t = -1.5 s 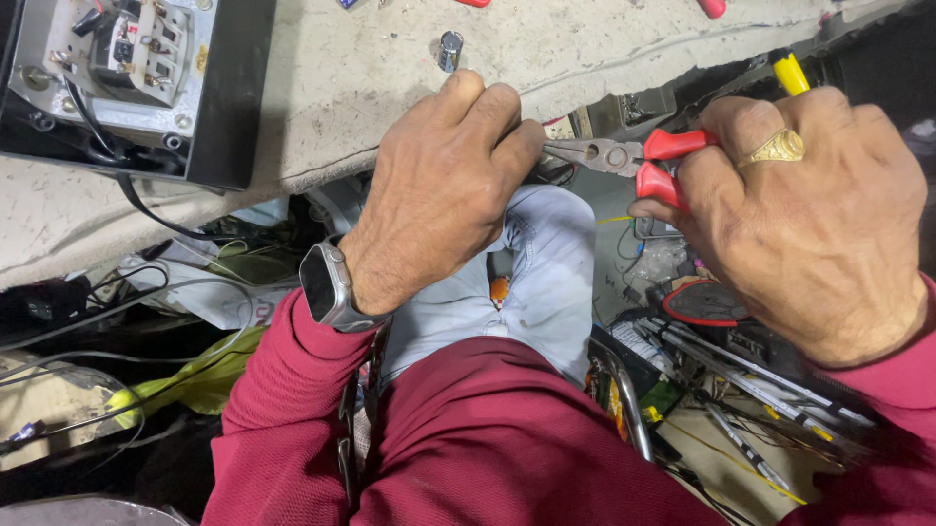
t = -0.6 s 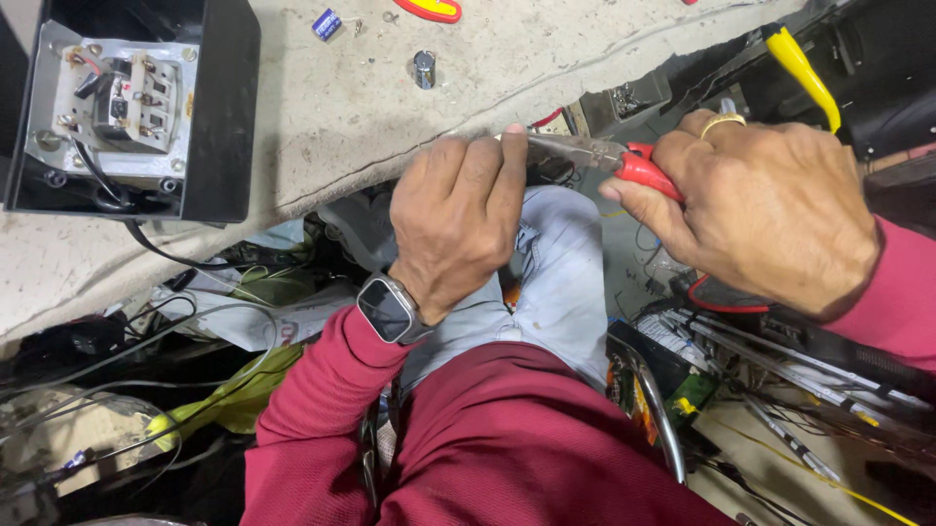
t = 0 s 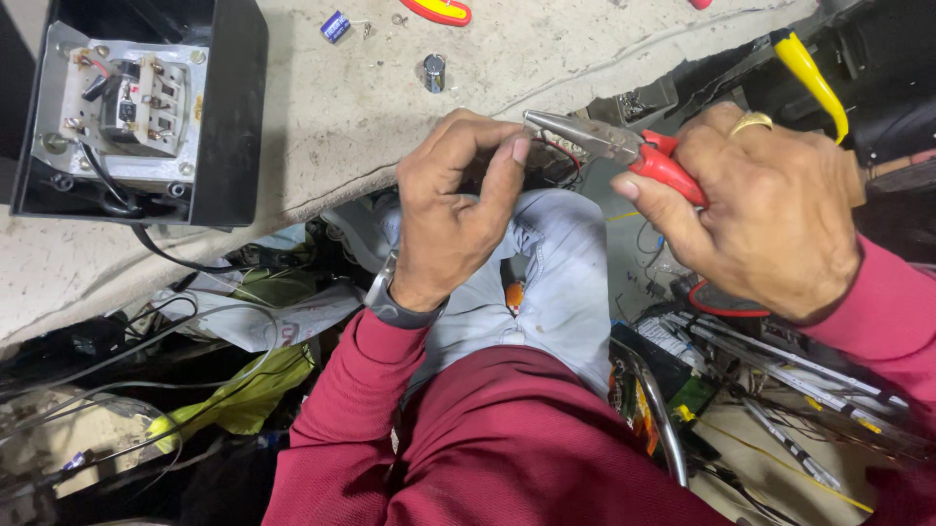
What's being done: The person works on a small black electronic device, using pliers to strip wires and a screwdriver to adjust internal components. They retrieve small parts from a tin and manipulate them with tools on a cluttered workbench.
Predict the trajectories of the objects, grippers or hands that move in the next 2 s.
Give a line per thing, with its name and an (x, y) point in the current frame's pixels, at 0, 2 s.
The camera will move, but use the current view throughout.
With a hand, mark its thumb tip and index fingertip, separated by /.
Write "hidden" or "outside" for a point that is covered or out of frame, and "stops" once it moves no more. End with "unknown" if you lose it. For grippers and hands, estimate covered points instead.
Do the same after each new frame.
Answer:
left hand: (520, 145)/(522, 138) (548, 142)/(518, 150)

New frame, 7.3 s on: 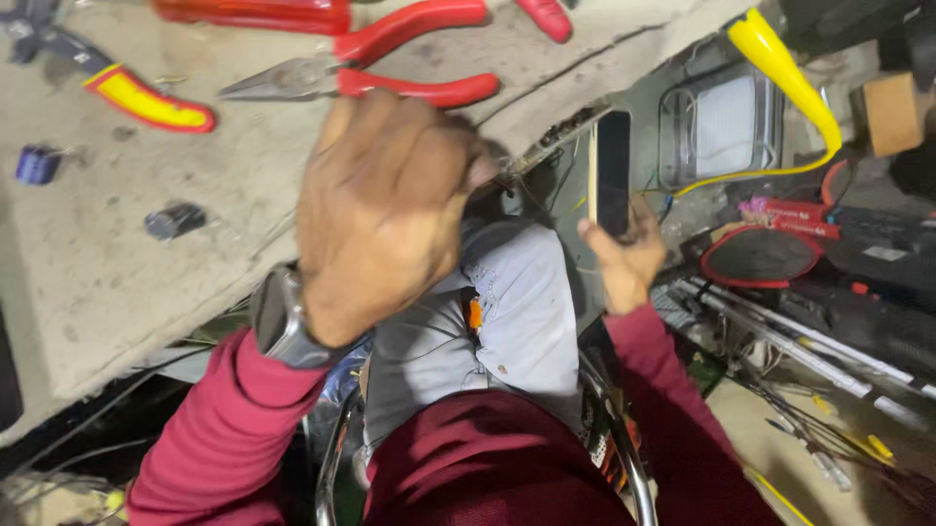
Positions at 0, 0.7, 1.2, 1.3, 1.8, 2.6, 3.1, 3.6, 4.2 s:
red-handled needle-nose pliers: (344, 69) (344, 69) (344, 69) (344, 69) (322, 57) (454, 305) (425, 271) (422, 272) (415, 275)
small component with hooked wire lead: hidden hidden hidden hidden (247, 249) (227, 286) (234, 361) (253, 370) (261, 379)
black smartphone: (610, 172) (544, 487) hidden hidden hidden hidden hidden hidden hidden
left hand: (477, 167)/(464, 164) (471, 176)/(447, 166) (453, 226)/(423, 193) (369, 300)/(357, 266) (236, 268)/(281, 259) (210, 311)/(253, 276) (211, 381)/(252, 342) (242, 390)/(278, 365) (270, 396)/(256, 370)

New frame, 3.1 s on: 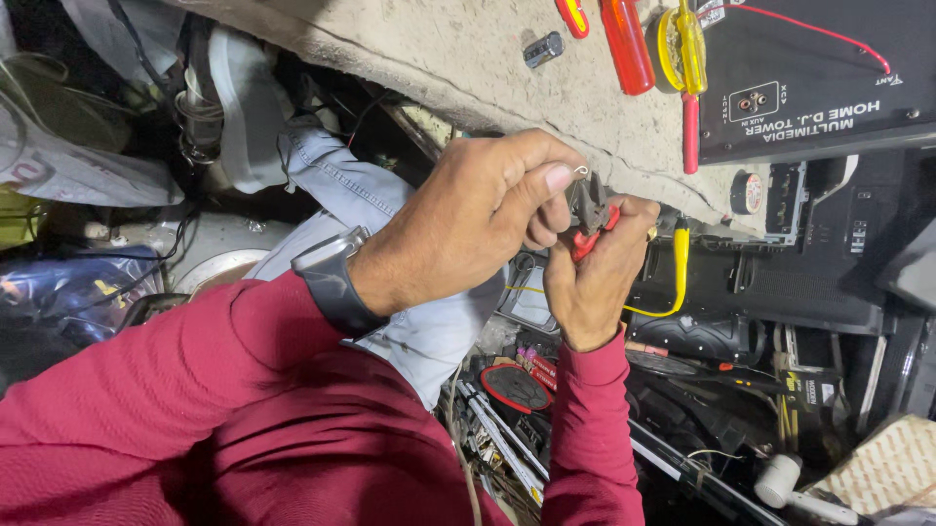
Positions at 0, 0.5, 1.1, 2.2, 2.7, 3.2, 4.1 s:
red-handled needle-nose pliers: (591, 222) (588, 221) (580, 220) (660, 98) (678, 100) stops
small component with hooked wire lead: (579, 172) (571, 187) (568, 195) hidden hidden hidden hidden
dark cylindrical capacitor: (543, 50) (543, 50) (543, 50) (543, 50) (560, 35) (559, 39) (557, 43)
left hand: (561, 169)/(578, 172) (556, 191)/(568, 197) (541, 210)/(566, 188) (553, 33)/(542, 26) (552, 32)/(543, 24) (548, 35)/(540, 18) (550, 47)/(541, 32)
right hand: (569, 232)/(609, 202) (569, 220)/(605, 199) (542, 200)/(590, 199) (619, 98)/(655, 94) (533, 57)/(563, 19) (532, 57)/(563, 26) (537, 60)/(567, 35)

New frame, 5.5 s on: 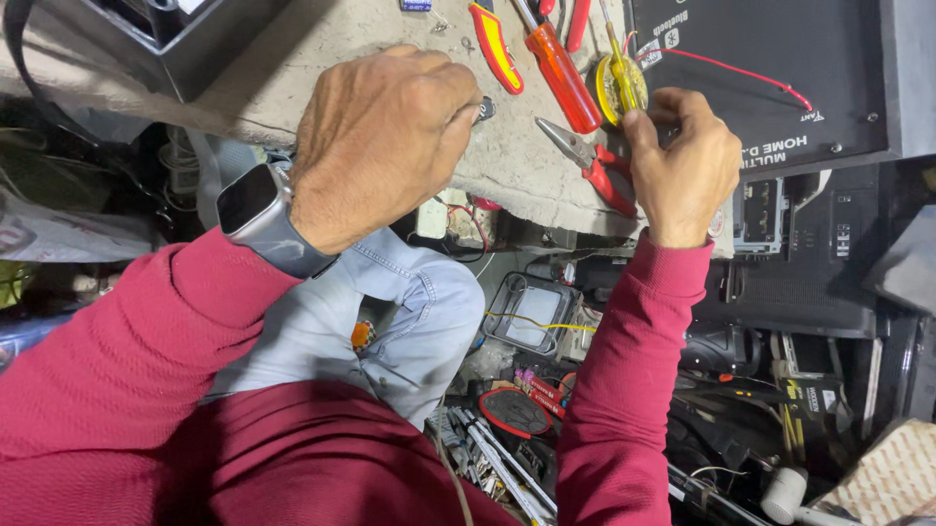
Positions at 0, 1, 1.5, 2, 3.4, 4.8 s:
yellow tester screwdriver: (623, 80) (714, 84) (720, 97) (714, 93) (558, 188) (550, 198)
left hand: (471, 114)/(460, 109) (473, 116)/(464, 109) (473, 117)/(464, 111) (472, 116)/(468, 109) (451, 110)/(448, 108) (451, 110)/(451, 105)
right hand: (641, 118)/(659, 104) (648, 80)/(684, 56) (671, 85)/(687, 83) (666, 80)/(672, 88) (529, 156)/(554, 155) (513, 170)/(541, 163)

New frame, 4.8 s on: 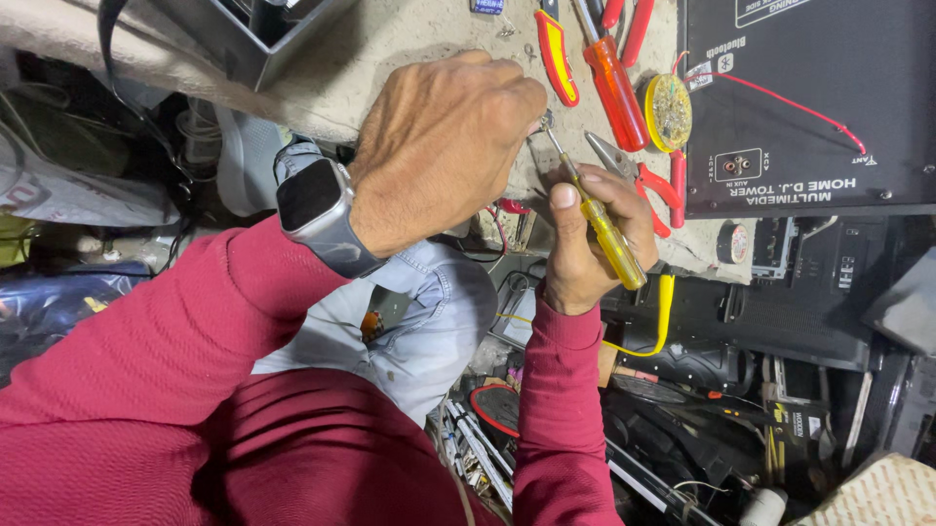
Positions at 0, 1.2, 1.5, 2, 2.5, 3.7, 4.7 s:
yellow tester screwdriver: (600, 222) (600, 223) (598, 227) (598, 222) (591, 222) (591, 217) (761, 147)
left hand: (512, 124)/(512, 119) (510, 126)/(510, 121) (506, 127)/(509, 119) (500, 128)/(509, 117) (494, 133)/(511, 116) (499, 132)/(515, 116) (533, 131)/(512, 127)
right hand: (560, 187)/(589, 183) (566, 190)/(595, 182) (568, 191)/(594, 178) (575, 198)/(595, 181) (562, 197)/(581, 181) (565, 194)/(587, 178) (744, 126)/(769, 104)

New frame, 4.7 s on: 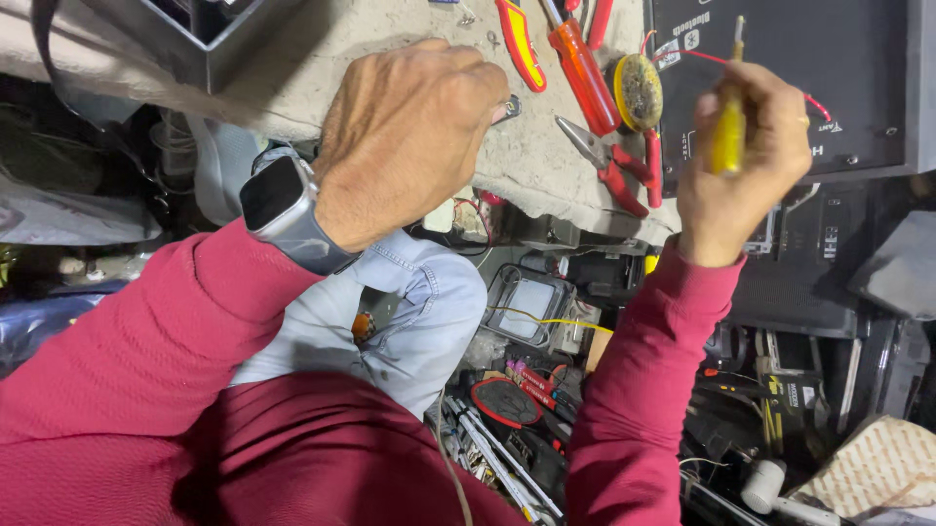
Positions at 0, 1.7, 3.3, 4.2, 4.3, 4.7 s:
right hand: (710, 97)/(733, 74) (517, 308)/(516, 301) (457, 262)/(458, 254) (488, 76)/(516, 26) outside outside

